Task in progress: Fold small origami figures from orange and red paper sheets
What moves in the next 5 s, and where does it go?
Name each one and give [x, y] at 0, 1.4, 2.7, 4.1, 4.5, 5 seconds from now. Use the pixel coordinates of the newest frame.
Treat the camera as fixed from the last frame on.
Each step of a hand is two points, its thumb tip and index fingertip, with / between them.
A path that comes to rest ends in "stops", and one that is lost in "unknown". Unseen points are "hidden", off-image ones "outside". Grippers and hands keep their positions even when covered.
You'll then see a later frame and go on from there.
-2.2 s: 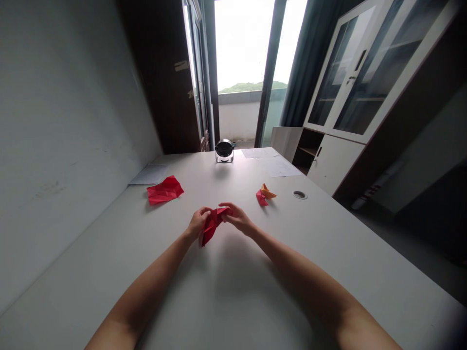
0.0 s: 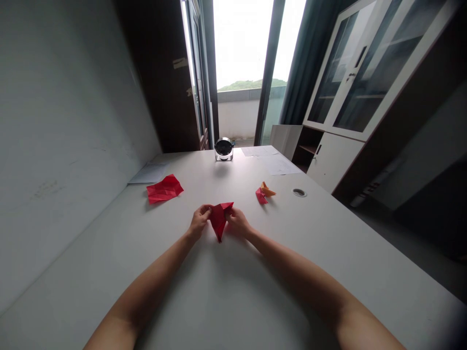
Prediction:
folded red origami paper: [220, 219] [221, 223] [216, 217] [220, 212] [222, 211] [222, 208]
left hand: [212, 209]/[214, 208] [219, 217]/[219, 204] [213, 215]/[214, 207] [212, 210]/[214, 207] stops
right hand: [223, 213]/[221, 214] [224, 214]/[226, 215] [228, 217]/[220, 213] [229, 208]/[227, 209] [231, 205]/[230, 207] [232, 205]/[231, 206]

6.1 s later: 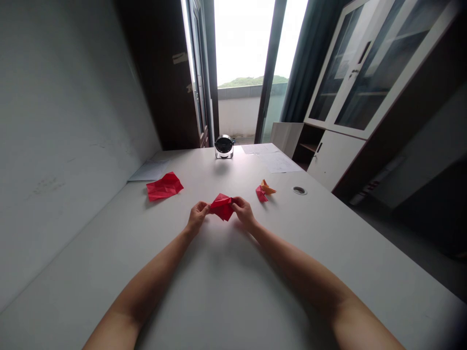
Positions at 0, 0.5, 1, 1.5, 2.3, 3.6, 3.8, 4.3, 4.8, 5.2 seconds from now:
folded red origami paper: [223, 206] [222, 209] [221, 212] [220, 219] stops
left hand: [210, 206]/[210, 208] [213, 208]/[212, 210] [212, 208]/[213, 203] [216, 210]/[218, 210] [217, 211]/[218, 215] stops
right hand: [232, 204]/[230, 203] [231, 205]/[229, 204] [228, 204]/[229, 209] [224, 209]/[226, 209] [222, 213]/[223, 214] [225, 210]/[226, 215] stops

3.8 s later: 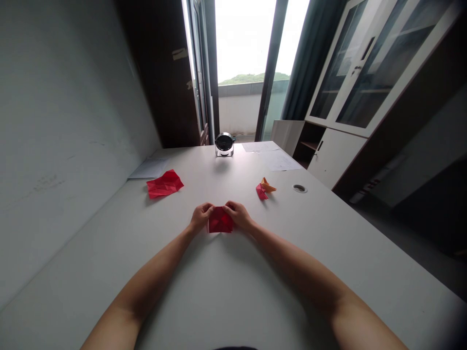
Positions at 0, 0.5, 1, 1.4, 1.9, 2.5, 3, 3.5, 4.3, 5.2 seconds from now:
folded red origami paper: [220, 220] [220, 219] [220, 219] [219, 220] [220, 221] [219, 226] [219, 226] [219, 226] stops

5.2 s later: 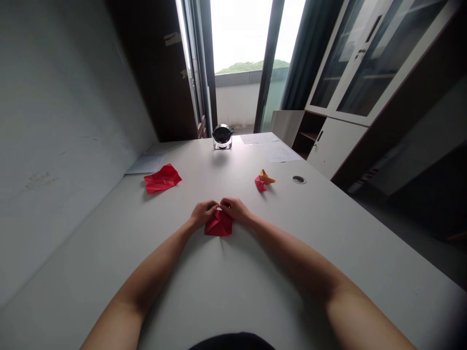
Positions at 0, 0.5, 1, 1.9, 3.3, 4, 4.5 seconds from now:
folded red origami paper: [219, 223] [220, 225] [219, 223] [218, 219] [220, 197] [220, 202] [220, 202]
left hand: [217, 206]/[220, 208] [218, 208]/[219, 210] [216, 209]/[212, 212] [211, 203]/[208, 208] [212, 199]/[213, 199] [214, 201]/[215, 201] [215, 202]/[216, 202]
right hand: [221, 206]/[221, 209] [221, 207]/[222, 209] [222, 206]/[224, 209] [221, 204]/[225, 207] [227, 195]/[229, 195] [223, 201]/[225, 207] [224, 200]/[227, 207]

